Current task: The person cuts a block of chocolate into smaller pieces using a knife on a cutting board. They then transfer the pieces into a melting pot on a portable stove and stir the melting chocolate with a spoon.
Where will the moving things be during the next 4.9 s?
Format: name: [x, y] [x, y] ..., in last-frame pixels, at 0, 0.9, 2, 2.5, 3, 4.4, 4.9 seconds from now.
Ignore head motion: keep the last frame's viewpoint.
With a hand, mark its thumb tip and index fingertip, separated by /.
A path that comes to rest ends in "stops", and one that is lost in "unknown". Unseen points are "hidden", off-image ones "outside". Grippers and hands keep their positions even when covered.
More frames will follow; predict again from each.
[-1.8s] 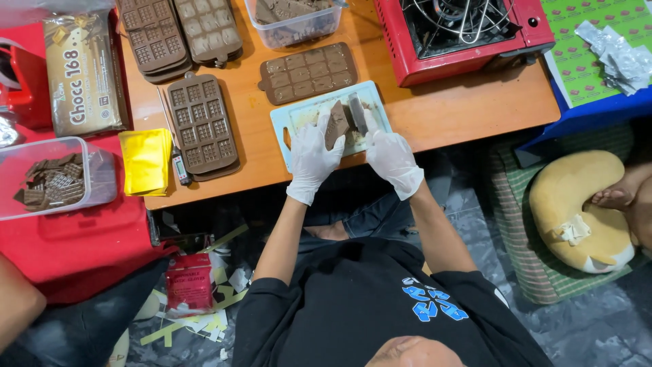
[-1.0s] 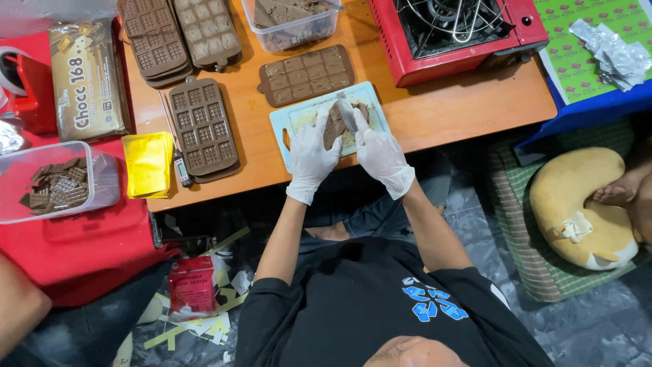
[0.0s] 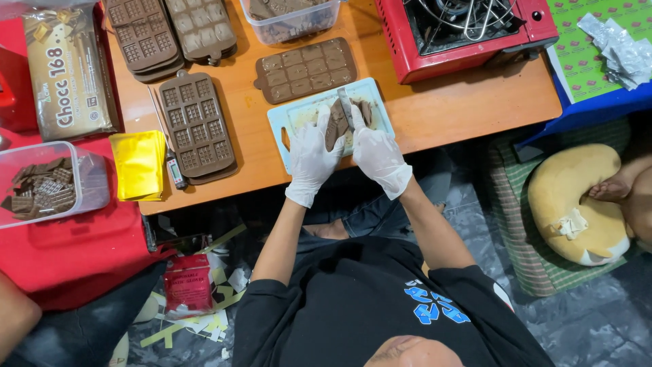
knife with white handle: [347, 114] [348, 115] [350, 119] [353, 127] [361, 122] [348, 119] [348, 111]
right hand: [357, 139]/[355, 107] [358, 141]/[354, 110] [356, 145]/[353, 111] [360, 152]/[358, 119] [362, 135]/[364, 113] [358, 146]/[355, 114] [357, 148]/[355, 109]

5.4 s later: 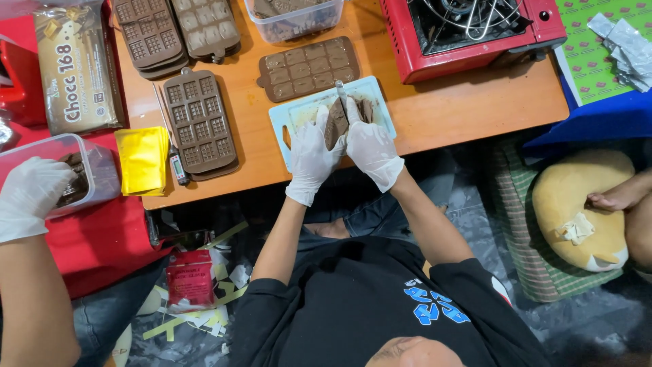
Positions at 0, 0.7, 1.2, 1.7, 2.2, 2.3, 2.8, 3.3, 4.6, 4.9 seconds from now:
knife with white handle: [345, 108] [348, 120] [357, 111] [390, 111] [394, 114] [394, 116] [401, 124] stops
right hand: [352, 135]/[351, 98] [360, 140]/[356, 109] [361, 129]/[365, 121] [394, 124]/[393, 103] [399, 123]/[402, 112] [400, 123]/[404, 114] [533, 68]/[544, 58] [534, 60]/[539, 51] [531, 60]/[541, 51] [538, 57]/[541, 54]

